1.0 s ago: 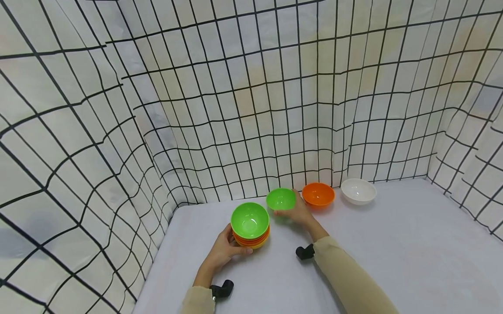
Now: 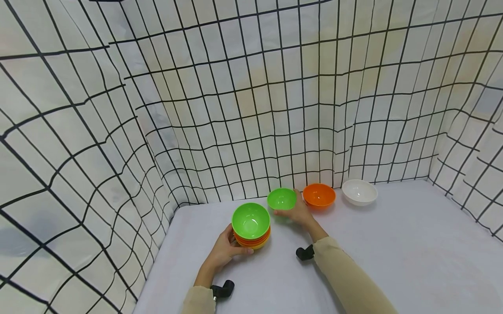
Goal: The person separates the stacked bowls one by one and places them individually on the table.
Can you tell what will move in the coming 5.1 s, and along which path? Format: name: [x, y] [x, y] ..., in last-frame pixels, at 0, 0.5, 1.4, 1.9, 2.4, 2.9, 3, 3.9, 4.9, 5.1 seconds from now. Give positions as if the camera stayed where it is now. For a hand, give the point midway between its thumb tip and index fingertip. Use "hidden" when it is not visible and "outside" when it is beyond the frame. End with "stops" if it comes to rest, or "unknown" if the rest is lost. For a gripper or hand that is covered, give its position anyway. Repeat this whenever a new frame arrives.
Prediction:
large green bowl: [251, 222] [251, 222] [251, 222] [251, 222] [250, 221] [250, 221] [250, 221] [256, 214] [288, 213] [296, 215]
right hand: [275, 199] [277, 201] [275, 212] [255, 223] [246, 220] [245, 219] [245, 220] [249, 213] [279, 212] [288, 215]

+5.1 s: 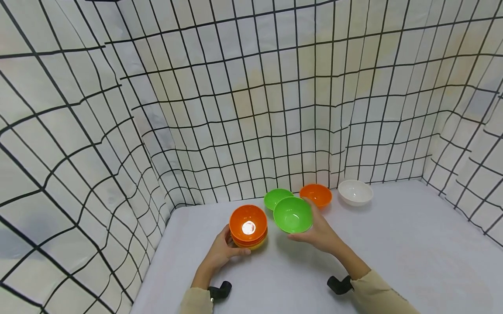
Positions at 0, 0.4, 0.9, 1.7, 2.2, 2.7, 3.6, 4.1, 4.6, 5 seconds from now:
large green bowl: [293, 215] [315, 220] [334, 221] [348, 221] [358, 220] [364, 219] [374, 218] stops
right hand: [285, 215] [306, 220] [324, 220] [340, 220] [349, 220] [356, 220] [366, 218] stops

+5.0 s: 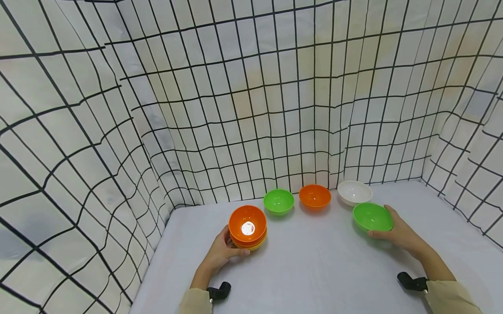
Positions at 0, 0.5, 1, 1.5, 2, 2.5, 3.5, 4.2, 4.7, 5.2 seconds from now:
large orange bowl: [248, 223] [248, 223] [248, 223] [248, 223] [248, 223] [248, 223] [247, 223] [249, 219] [252, 215] [260, 213]
right hand: [366, 218] [367, 216] [346, 207] [287, 223] [253, 222] [243, 222] [240, 221] [241, 217] [245, 213] [252, 212]

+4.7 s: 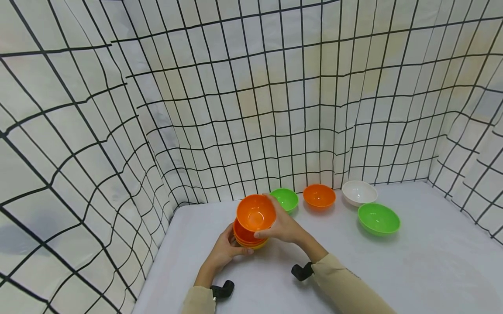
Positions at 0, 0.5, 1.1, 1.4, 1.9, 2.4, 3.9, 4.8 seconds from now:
large orange bowl: [256, 214] [264, 213] [276, 215] [285, 218] [300, 222] [312, 223] [327, 223] [328, 223]
right hand: [249, 212] [256, 211] [266, 214] [277, 215] [291, 219] [300, 221] [320, 221] [319, 221]

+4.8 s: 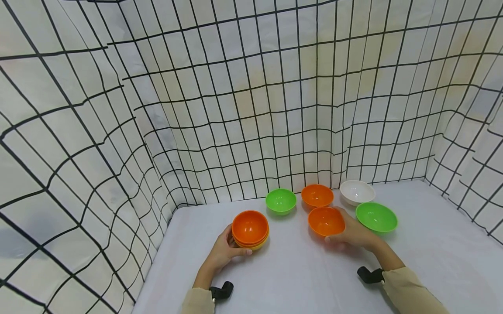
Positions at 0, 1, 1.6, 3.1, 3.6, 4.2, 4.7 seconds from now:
right hand: [317, 221] [318, 218] [302, 213] [245, 225] stops

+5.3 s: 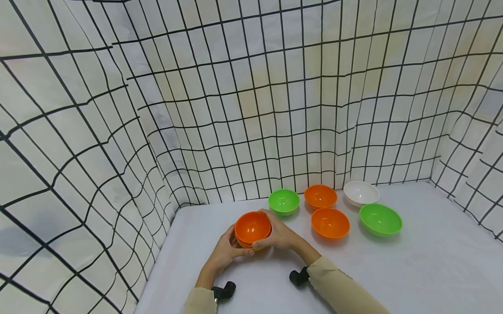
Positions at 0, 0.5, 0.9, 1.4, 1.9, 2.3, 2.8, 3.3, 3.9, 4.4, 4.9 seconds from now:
dark orange bowl: [253, 227] [254, 224] [258, 218] [268, 214] [277, 218] [284, 222] [287, 226] stops
right hand: [245, 226] [244, 223] [250, 216] [260, 212] [269, 216] [275, 221] [279, 223] stops

